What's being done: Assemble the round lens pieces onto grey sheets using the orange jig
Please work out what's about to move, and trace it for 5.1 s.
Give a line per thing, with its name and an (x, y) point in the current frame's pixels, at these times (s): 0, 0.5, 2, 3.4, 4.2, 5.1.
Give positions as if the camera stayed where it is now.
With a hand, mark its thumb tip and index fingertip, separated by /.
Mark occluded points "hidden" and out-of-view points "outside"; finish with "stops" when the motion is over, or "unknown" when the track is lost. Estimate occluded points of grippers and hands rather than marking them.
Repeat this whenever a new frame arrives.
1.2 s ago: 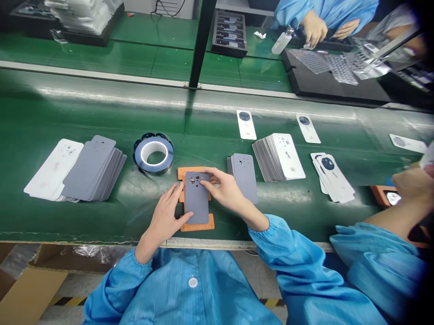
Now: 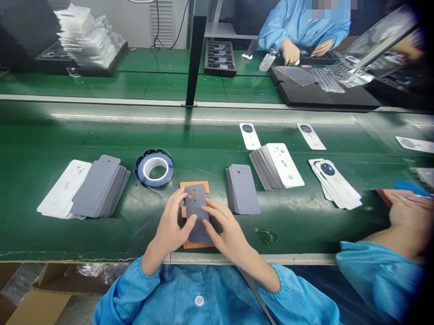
grey sheet with white face: (197, 214) (177, 213) (191, 137) stops
round black lens piece: hidden (180, 194) (203, 132) stops
round black lens piece: hidden hidden (163, 206) (195, 196) stops
left hand: (192, 213)/(188, 195) (178, 202)/(166, 186) (160, 211)/(162, 200) (187, 193)/(182, 195) stops
right hand: (206, 221)/(199, 209) (193, 222)/(191, 204) (163, 202)/(158, 198) (199, 196)/(205, 191) (204, 191)/(211, 192) (239, 178)/(239, 165)

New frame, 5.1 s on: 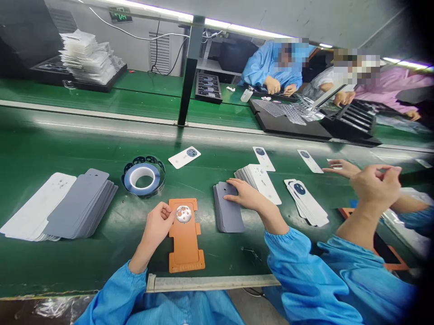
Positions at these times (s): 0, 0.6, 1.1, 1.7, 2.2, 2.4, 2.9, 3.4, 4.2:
grey sheet with white face: (184, 157) (184, 157) (184, 157) (184, 157) (184, 157) (184, 157) (184, 157) (184, 157) (209, 154)
grey sheet with white face: (230, 208) (188, 226) (184, 233) (184, 232) (167, 236) (169, 220) (167, 150) (174, 153) (174, 153)
round black lens piece: (192, 153) (192, 153) (192, 153) (192, 153) (192, 153) (192, 153) (192, 153) (192, 153) (208, 146)
round black lens piece: (184, 214) (184, 214) hidden hidden (166, 215) (167, 202) (169, 141) (173, 146) (173, 146)
left hand: (175, 212)/(171, 215) (175, 226)/(170, 201) (182, 235)/(171, 200) (185, 237)/(181, 206) (165, 218)/(155, 203) (160, 214)/(149, 198) (135, 207)/(131, 197) (136, 214)/(139, 208) (140, 215)/(145, 212)
right hand: (225, 196)/(224, 183) (190, 206)/(187, 201) (186, 214)/(181, 206) (194, 235)/(189, 226) (181, 244)/(178, 221) (179, 224)/(178, 205) (171, 151)/(173, 150) (179, 160)/(181, 160) (206, 165)/(209, 158)

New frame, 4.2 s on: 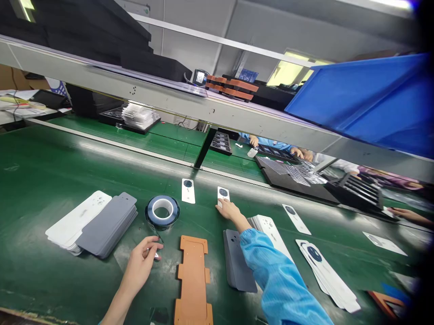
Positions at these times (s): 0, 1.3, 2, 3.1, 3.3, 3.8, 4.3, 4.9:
grey sheet with white face: (223, 198) (270, 215) stops
round black lens piece: (223, 191) (266, 209) stops
round black lens piece: hidden (153, 249) (191, 254) stops
left hand: (159, 243)/(159, 241) (154, 252)/(155, 249) (184, 248)/(181, 248) (187, 250)/(180, 253) (187, 250)/(180, 252) (186, 250)/(180, 253) (187, 250)/(181, 253) (183, 248)/(181, 249)
right hand: (217, 207)/(219, 201) (165, 242)/(160, 242) (199, 249)/(201, 244) (202, 250)/(206, 249) (202, 250)/(208, 250) (201, 252)/(208, 252) (202, 256)/(207, 254) (234, 239)/(233, 229)

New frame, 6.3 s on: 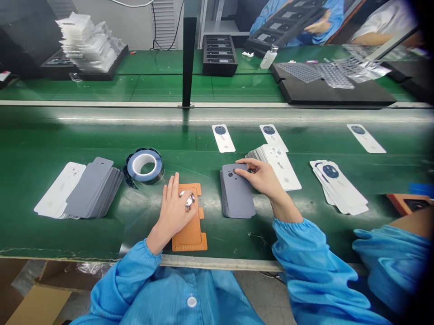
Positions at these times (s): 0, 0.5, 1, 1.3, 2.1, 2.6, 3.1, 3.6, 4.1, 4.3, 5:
grey sheet with white face: (238, 190) (238, 187) (203, 197) (178, 217) (181, 216) (184, 216) (166, 219) (159, 204) (188, 138) stops
round black lens piece: (189, 200) (189, 200) (189, 200) hidden hidden hidden hidden (157, 188) (186, 130) stops
left hand: (189, 204)/(191, 199) (189, 203)/(193, 201) (193, 208)/(194, 194) (169, 208)/(168, 187) (179, 226)/(183, 200) (183, 221)/(186, 202) (169, 206)/(171, 199) (158, 197)/(159, 193) (133, 198)/(123, 189) (139, 197)/(138, 190) (138, 213)/(145, 199)
right hand: (235, 170)/(236, 165) (240, 165)/(240, 161) (210, 169)/(212, 165) (184, 193)/(185, 188) (191, 199)/(188, 189) (194, 211)/(188, 202) (187, 222)/(182, 211) (180, 198)/(179, 188) (195, 136)/(198, 135) (196, 139)/(199, 138) (137, 200)/(137, 189)

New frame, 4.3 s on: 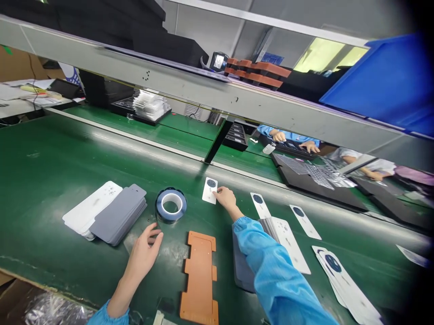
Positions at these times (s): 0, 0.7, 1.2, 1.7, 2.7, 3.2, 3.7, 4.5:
grey sheet with white face: (210, 190) (220, 195) stops
round black lens piece: (212, 183) (222, 188) stops
round black lens piece: hidden (164, 237) (186, 250) (201, 251) stops
left hand: (161, 233)/(157, 225) (157, 252)/(164, 237) (149, 242)/(151, 231) (191, 247)/(188, 247) (195, 246)/(190, 249) (195, 247)/(189, 250) (195, 247)/(190, 249) (190, 248)/(190, 240)
right hand: (214, 193)/(216, 192) (164, 237)/(162, 224) (196, 245)/(197, 248) (205, 252)/(211, 252) (206, 251)/(214, 255) (208, 248)/(214, 251) (215, 254)/(218, 257) (242, 234)/(242, 220)

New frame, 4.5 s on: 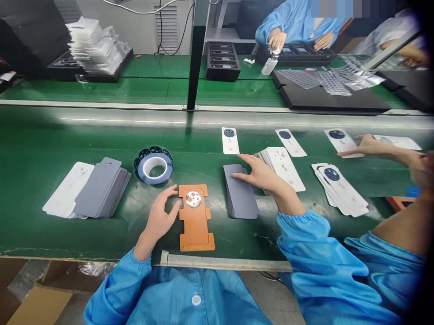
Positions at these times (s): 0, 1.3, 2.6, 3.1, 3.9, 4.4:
grey sheet with white face: (241, 192) (195, 218) (182, 197) (194, 135) (203, 133) (203, 133)
round black lens piece: (194, 200) hidden (178, 178) (193, 124) (201, 123) (201, 123)
left hand: (178, 202)/(178, 194) (191, 217)/(193, 195) (168, 196)/(158, 184) (151, 195)/(136, 185) (154, 206)/(156, 195) (157, 213)/(158, 200)
right hand: (234, 173)/(233, 160) (201, 204)/(192, 197) (191, 203)/(190, 187) (198, 134)/(201, 134) (154, 194)/(151, 186) (157, 200)/(157, 197)

